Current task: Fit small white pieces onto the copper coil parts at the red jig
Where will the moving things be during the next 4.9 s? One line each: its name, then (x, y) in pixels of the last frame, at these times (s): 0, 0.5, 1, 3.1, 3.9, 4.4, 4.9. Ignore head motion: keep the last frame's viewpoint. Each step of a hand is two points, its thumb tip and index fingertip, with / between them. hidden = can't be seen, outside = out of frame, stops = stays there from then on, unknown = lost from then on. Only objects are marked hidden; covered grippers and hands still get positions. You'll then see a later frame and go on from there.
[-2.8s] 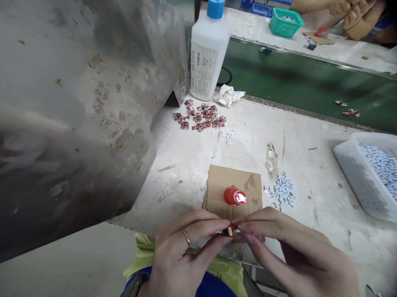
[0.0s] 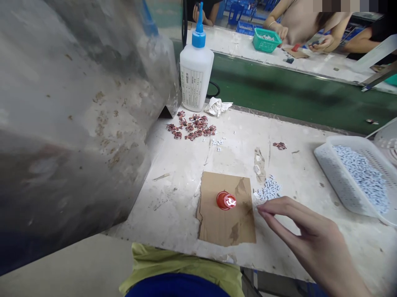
copper coil part: hidden (177, 249) (186, 235) (276, 151) stops
small white piece: (257, 207) (235, 203) (241, 204) hidden hidden hidden hidden
right hand: (267, 213)/(262, 213) (248, 206)/(239, 207) (249, 207)/(243, 209) (279, 150)/(279, 153) (278, 215)/(271, 214) (280, 214)/(274, 211) (280, 220)/(272, 213)

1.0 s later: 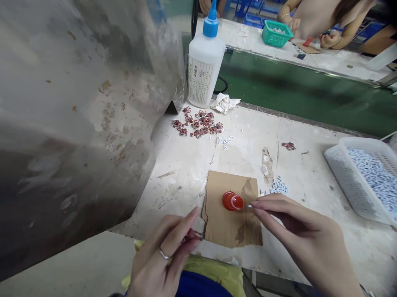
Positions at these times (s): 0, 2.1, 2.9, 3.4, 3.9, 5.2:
copper coil part: (193, 236) (286, 152) stops
copper coil part: hidden hidden hidden hidden (190, 223) (214, 239)
small white piece: hidden hidden hidden hidden (273, 209) (246, 203)
right hand: (259, 209)/(253, 211) (290, 151)/(289, 153) (286, 217)/(279, 216) (288, 217)/(282, 213) (289, 224)/(280, 215) (259, 209)/(249, 209)

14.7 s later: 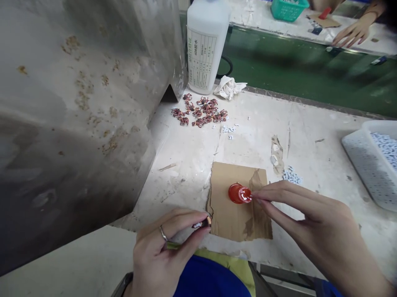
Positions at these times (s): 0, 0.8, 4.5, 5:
copper coil part: (204, 223) (227, 227) (293, 135) (293, 135)
small white piece: (250, 196) (237, 224) hidden hidden
left hand: (204, 225)/(208, 222) (229, 230)/(230, 227) unknown
right hand: (266, 199)/(255, 201) (246, 229)/(240, 229) (307, 196)/(294, 180) unknown

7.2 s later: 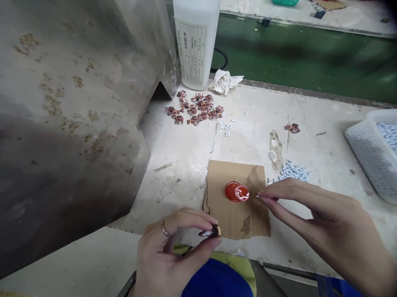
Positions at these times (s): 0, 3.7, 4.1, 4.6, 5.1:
copper coil part: (212, 232) (289, 133) stops
copper coil part: hidden hidden (200, 216) (205, 221) (217, 225)
small white piece: hidden (282, 197) (272, 197) (249, 193) (251, 197)
right hand: (271, 199)/(265, 204) (291, 200)/(282, 194) (282, 201)/(278, 201) (264, 197)/(254, 199) (264, 203)/(255, 204)

